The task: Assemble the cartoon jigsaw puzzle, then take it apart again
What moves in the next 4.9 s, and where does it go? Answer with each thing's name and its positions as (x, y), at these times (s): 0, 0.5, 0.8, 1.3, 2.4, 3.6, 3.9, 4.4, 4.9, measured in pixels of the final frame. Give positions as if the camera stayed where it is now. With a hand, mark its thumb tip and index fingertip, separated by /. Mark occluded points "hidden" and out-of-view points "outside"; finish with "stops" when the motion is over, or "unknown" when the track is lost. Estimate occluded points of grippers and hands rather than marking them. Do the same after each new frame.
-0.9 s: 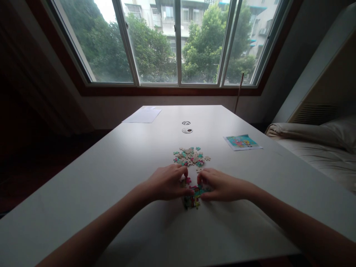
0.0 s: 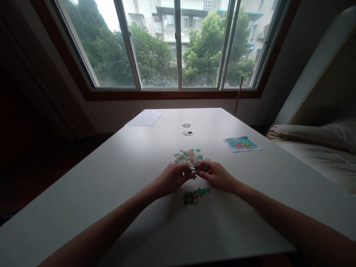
pink multicolored puzzle chunk: (194, 170) (188, 167) (192, 167) (191, 166) (192, 166) (195, 163) hidden hidden hidden
left hand: (194, 176)/(192, 179) (192, 170)/(193, 168) (196, 170)/(196, 167) (194, 167)/(191, 166) (197, 169)/(196, 169) (193, 166)/(194, 165) (185, 161)/(188, 162) (194, 207)/(191, 188) (192, 203)/(190, 192)
right hand: (197, 173)/(196, 174) (199, 163)/(195, 163) (195, 168)/(195, 167) (194, 168)/(195, 171) (195, 166)/(194, 164) (196, 163)/(198, 164) (198, 163)/(197, 159) (204, 200)/(202, 189) (205, 199)/(201, 191)

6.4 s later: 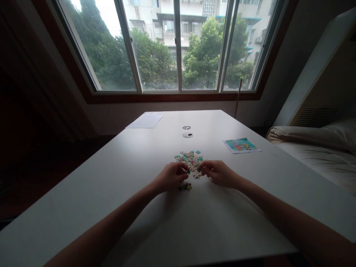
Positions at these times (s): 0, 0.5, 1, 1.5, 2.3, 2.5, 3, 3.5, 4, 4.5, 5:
pile of loose jigsaw pieces: (192, 162) (192, 162) (192, 162) (192, 162) (192, 162) (190, 166) (189, 167) (184, 175) (173, 177) (143, 168) (132, 163)
left hand: (188, 176)/(189, 173) (191, 166)/(189, 166) (194, 168)/(192, 172) (186, 194)/(185, 186) (183, 179)/(184, 179) (183, 171)/(183, 164) (188, 184)/(183, 153) (184, 190)/(186, 158) (177, 181)/(171, 163) (142, 165)/(139, 157) (128, 158)/(128, 155)
right hand: (203, 170)/(198, 171) (198, 168)/(194, 167) (195, 168)/(193, 167) (196, 174)/(193, 171) (194, 191)/(191, 188) (199, 183)/(195, 170) (196, 180)/(194, 149) (195, 193)/(187, 158) (178, 196)/(174, 161) (135, 183)/(139, 156) (134, 153)/(139, 143)

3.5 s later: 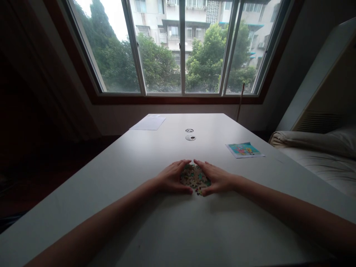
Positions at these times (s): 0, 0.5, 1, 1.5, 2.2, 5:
cartoon picture card: (245, 151) (245, 151) (245, 151) (245, 151) (242, 148) (147, 146)
pile of loose jigsaw pieces: (194, 178) (182, 177) (150, 169) (142, 165) (138, 166) (138, 166)
left hand: (192, 193)/(192, 162) (184, 184)/(178, 166) (149, 167)/(146, 159) (136, 159)/(136, 156) (159, 156)/(162, 156) unknown
right hand: (202, 196)/(194, 161) (186, 199)/(181, 164) (144, 184)/(147, 158) (144, 155)/(147, 145) (253, 155)/(248, 152) (238, 158)/(235, 154)

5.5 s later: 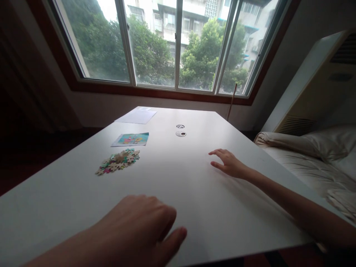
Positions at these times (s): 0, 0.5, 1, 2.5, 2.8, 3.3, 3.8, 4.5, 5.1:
left hand: (173, 223)/(160, 228) (189, 164)/(183, 155) unknown
right hand: (211, 163)/(209, 155) (195, 168)/(195, 154) unknown

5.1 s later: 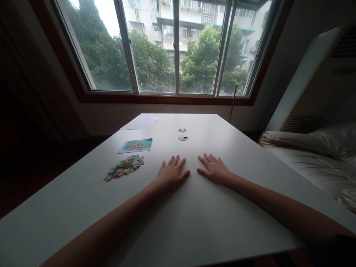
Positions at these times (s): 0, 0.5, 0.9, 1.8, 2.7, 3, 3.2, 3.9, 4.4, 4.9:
cartoon picture card: (136, 145) (136, 145) (136, 145) (136, 145) (136, 145) (136, 145) (136, 145) (136, 145) (132, 144) (144, 144)
pile of loose jigsaw pieces: (125, 167) (125, 167) (125, 167) (122, 166) (156, 167) (172, 170) (180, 170) (179, 168) (173, 173) (173, 173)

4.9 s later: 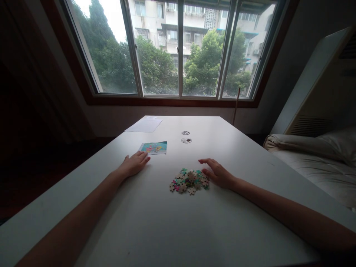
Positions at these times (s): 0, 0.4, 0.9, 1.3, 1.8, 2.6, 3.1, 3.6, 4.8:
cartoon picture card: (152, 148) (179, 155) (181, 155) (178, 154) (173, 151) stops
single green jigsaw piece: hidden hidden hidden hidden hidden hidden (197, 174) (195, 176) (206, 155)
left hand: (152, 161)/(152, 156) (175, 169)/(176, 162) (176, 170)/(177, 164) (173, 166)/(173, 162) (168, 162)/(167, 158) (167, 162)/(166, 158) (194, 181)/(194, 178) (193, 179)/(193, 175) (178, 167)/(179, 167)
right hand: (203, 170)/(199, 162) (201, 169)/(195, 163) (199, 170)/(195, 163) (203, 169)/(197, 167) (206, 178)/(202, 174) (205, 178)/(206, 175) (201, 179)/(200, 180) (198, 181)/(198, 174) (210, 157)/(210, 157)

